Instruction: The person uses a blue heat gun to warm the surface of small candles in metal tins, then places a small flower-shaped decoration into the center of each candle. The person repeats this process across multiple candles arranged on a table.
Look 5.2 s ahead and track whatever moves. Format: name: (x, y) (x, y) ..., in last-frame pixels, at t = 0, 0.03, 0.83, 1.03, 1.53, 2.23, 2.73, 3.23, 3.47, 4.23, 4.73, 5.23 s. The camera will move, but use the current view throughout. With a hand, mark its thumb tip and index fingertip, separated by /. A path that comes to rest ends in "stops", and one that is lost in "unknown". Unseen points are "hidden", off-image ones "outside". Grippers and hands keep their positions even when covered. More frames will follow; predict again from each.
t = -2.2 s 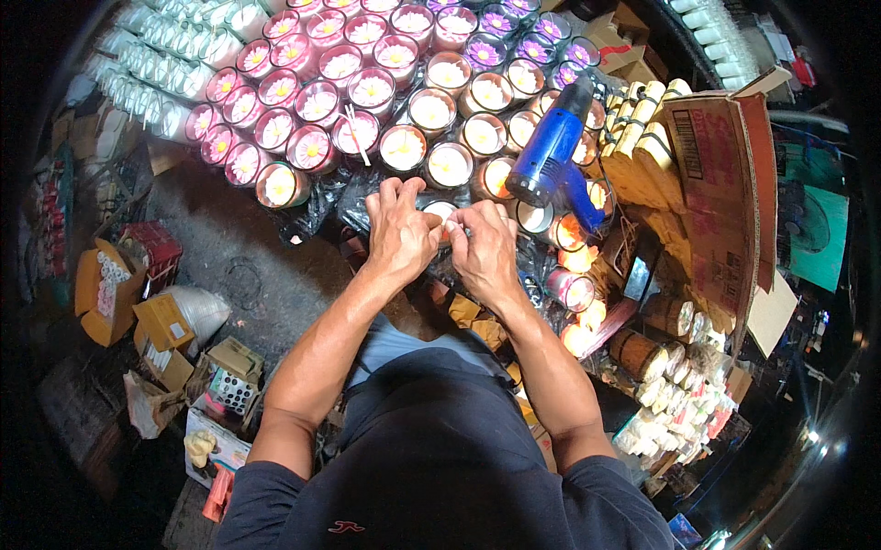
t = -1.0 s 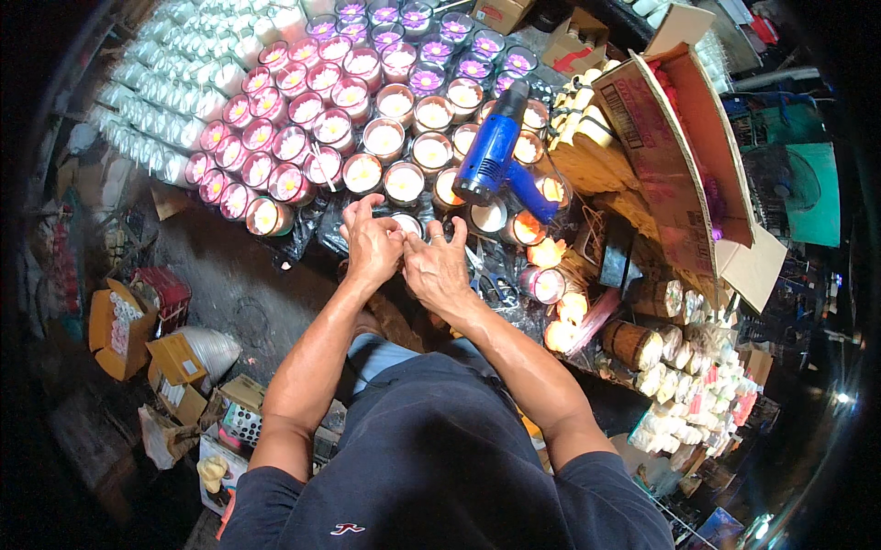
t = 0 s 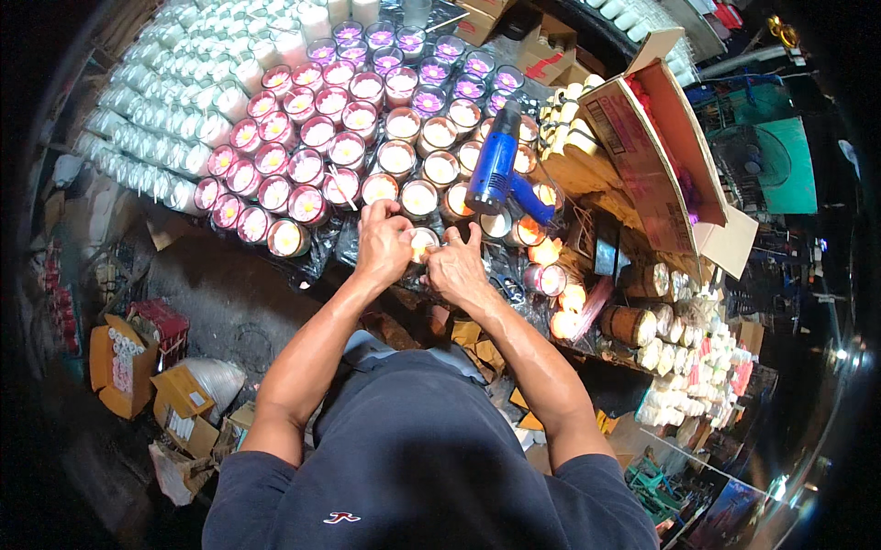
glass candle with white and yellow flower: (423, 245) (421, 245) (426, 241) (416, 241) (368, 228) (373, 226) stops
left hand: (411, 234)/(407, 231) (407, 233)/(402, 229) (431, 258)/(412, 224) (421, 257)/(399, 225) (381, 246)/(353, 216) (372, 256)/(350, 217) (372, 251)/(353, 217) (372, 252)/(355, 218) (370, 251)/(356, 221) (369, 271)/(361, 253) (375, 253)/(366, 228) (372, 245)/(364, 229)
right hand: (427, 271)/(433, 260) (428, 270)/(433, 259) (431, 272)/(433, 259) (417, 281)/(423, 261) (375, 259)/(377, 246) (379, 256)/(382, 240) (380, 252)/(382, 244) (382, 251)/(382, 243) (382, 257)/(383, 243) (387, 258)/(384, 236) (385, 247)/(383, 237) (385, 243)/(384, 239)

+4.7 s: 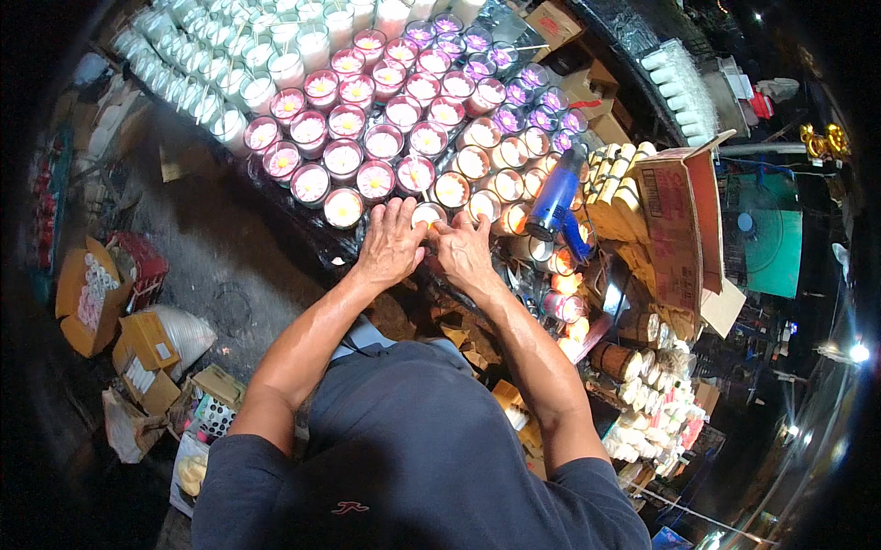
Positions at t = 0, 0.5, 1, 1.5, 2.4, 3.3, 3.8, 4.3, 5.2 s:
left hand: (420, 251)/(420, 225) (420, 243)/(417, 226) (419, 240)/(416, 225) (416, 236)/(414, 223) (423, 217)/(422, 209) (409, 217)/(411, 209) (413, 213)/(417, 202) (412, 216)/(417, 207) (403, 209)/(409, 205)
right hand: (433, 248)/(431, 238) (434, 244)/(431, 240) (433, 246)/(432, 240) (430, 247)/(430, 235) (425, 260)/(433, 240) (427, 258)/(427, 225) (429, 244)/(425, 228) (424, 241)/(423, 226) (519, 314)/(523, 311)

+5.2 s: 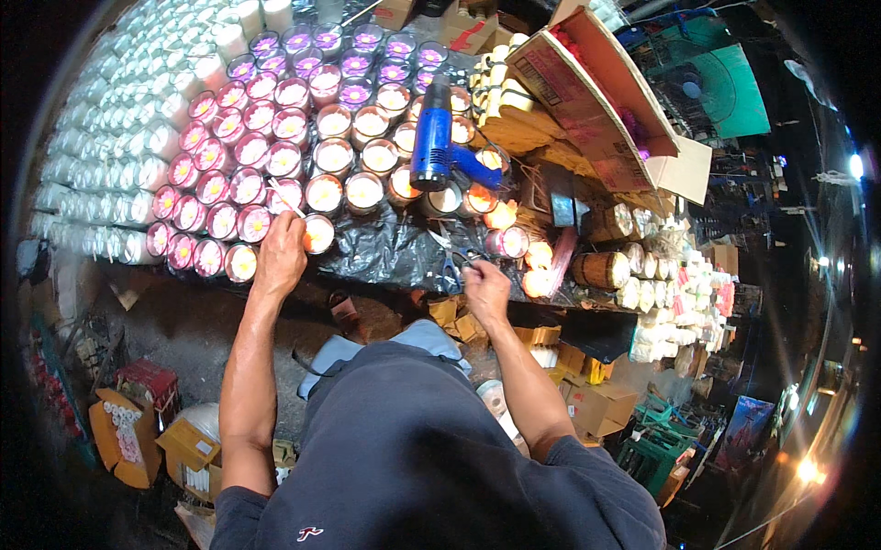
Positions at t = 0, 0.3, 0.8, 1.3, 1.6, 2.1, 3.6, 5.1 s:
thin wooden stick: hidden hidden hidden (386, 247) (339, 242) (331, 240) (322, 237) (309, 238)
left hand: (299, 231)/(302, 225) (294, 233)/(298, 225) (295, 231)/(294, 230) (299, 237)/(301, 229) (302, 234)/(302, 227) (304, 233)/(304, 226) (299, 254)/(293, 236) (308, 233)/(310, 242)
right hand: (469, 269)/(473, 264) (519, 269)/(524, 265) (549, 261)/(550, 259) (414, 254)/(411, 254) (357, 241)/(356, 244) (349, 240)/(348, 243) (334, 229)/(339, 235) (332, 229)/(327, 223)

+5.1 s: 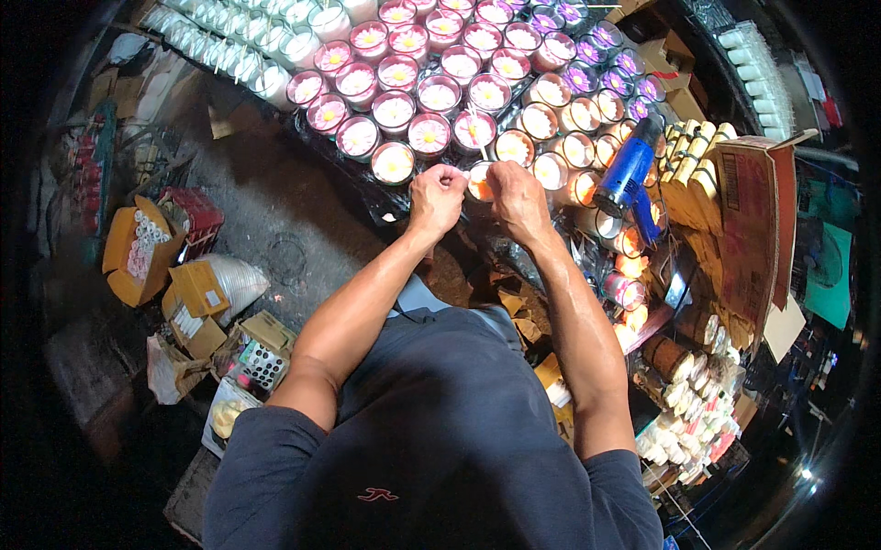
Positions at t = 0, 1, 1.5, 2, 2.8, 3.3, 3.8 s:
plain white glass candle: (606, 224) (606, 224) (606, 224) (606, 224) (606, 224) (602, 227) (552, 233)
left hand: (465, 173)/(460, 181) (465, 173)/(460, 177) (460, 181)/(451, 179) (445, 222)/(435, 209) (522, 268)/(531, 245) (570, 235)/(572, 226) (524, 246)/(523, 240)
right hand: (495, 184)/(494, 176) (496, 185)/(490, 175) (509, 192)/(513, 178) (514, 268)/(520, 265) (618, 299)/(628, 296) (567, 323)/(572, 318) (620, 213)/(643, 195)

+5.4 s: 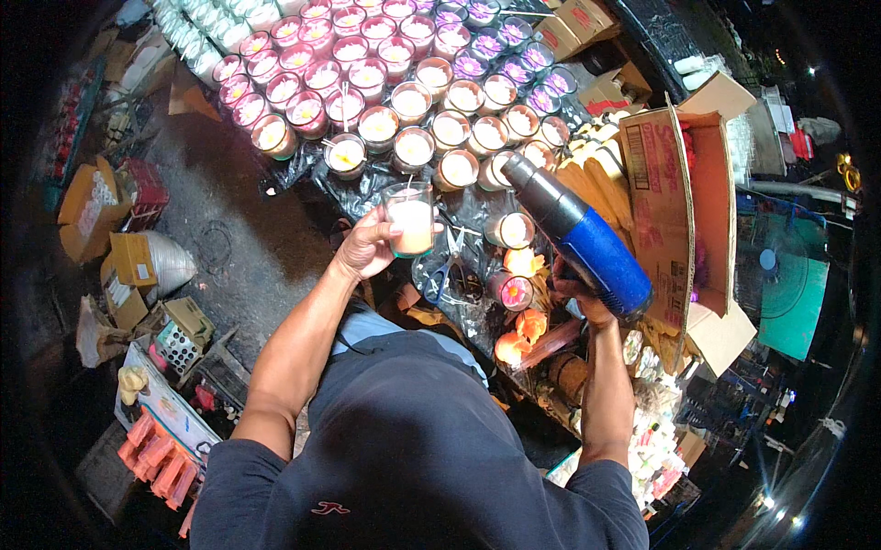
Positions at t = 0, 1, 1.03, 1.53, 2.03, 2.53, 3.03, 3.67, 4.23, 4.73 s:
blue heat gun: (585, 241) (517, 261) (516, 260) (504, 254) (494, 250) (489, 247) (492, 237) (483, 244) (492, 240) (499, 232)
left hand: (397, 223)/(420, 191) (426, 232)/(392, 193) (425, 233)/(392, 192) (394, 210)/(393, 201) (388, 217)/(388, 210) (390, 223)/(389, 215) (393, 223)/(389, 216) (394, 219)/(392, 219) (395, 217)/(396, 220) (399, 219)/(400, 224)
right hand: (550, 284)/(560, 257) (535, 300)/(539, 275) (534, 299)/(539, 275) (519, 298)/(525, 271) (515, 284)/(512, 256) (513, 280)/(508, 254) (519, 272)/(515, 247) (511, 274)/(508, 250) (520, 268)/(515, 243) (521, 264)/(519, 243)

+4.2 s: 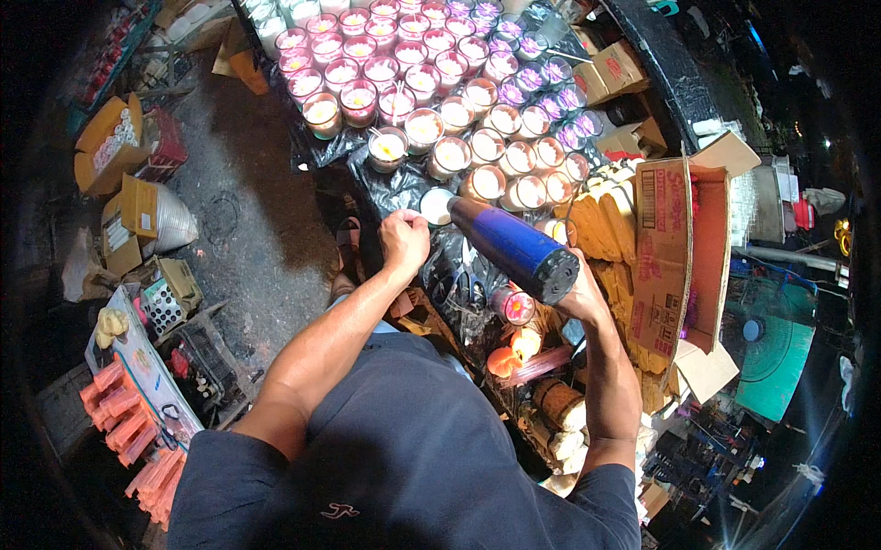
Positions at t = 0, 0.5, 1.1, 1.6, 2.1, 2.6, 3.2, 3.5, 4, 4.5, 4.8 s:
blue heat gun: (513, 247) (519, 243) (519, 223) (524, 216) (521, 215) (523, 211) (524, 206) (521, 206) stops
right hand: (531, 281)/(530, 259) (532, 279)/(532, 260) (536, 258)/(538, 236) (527, 257)/(532, 225) (522, 258)/(527, 224) (524, 255)/(528, 220) (527, 251)/(527, 214) (525, 249)/(524, 216) (526, 247)/(523, 216) (523, 251)/(520, 220) (522, 252)/(520, 223)

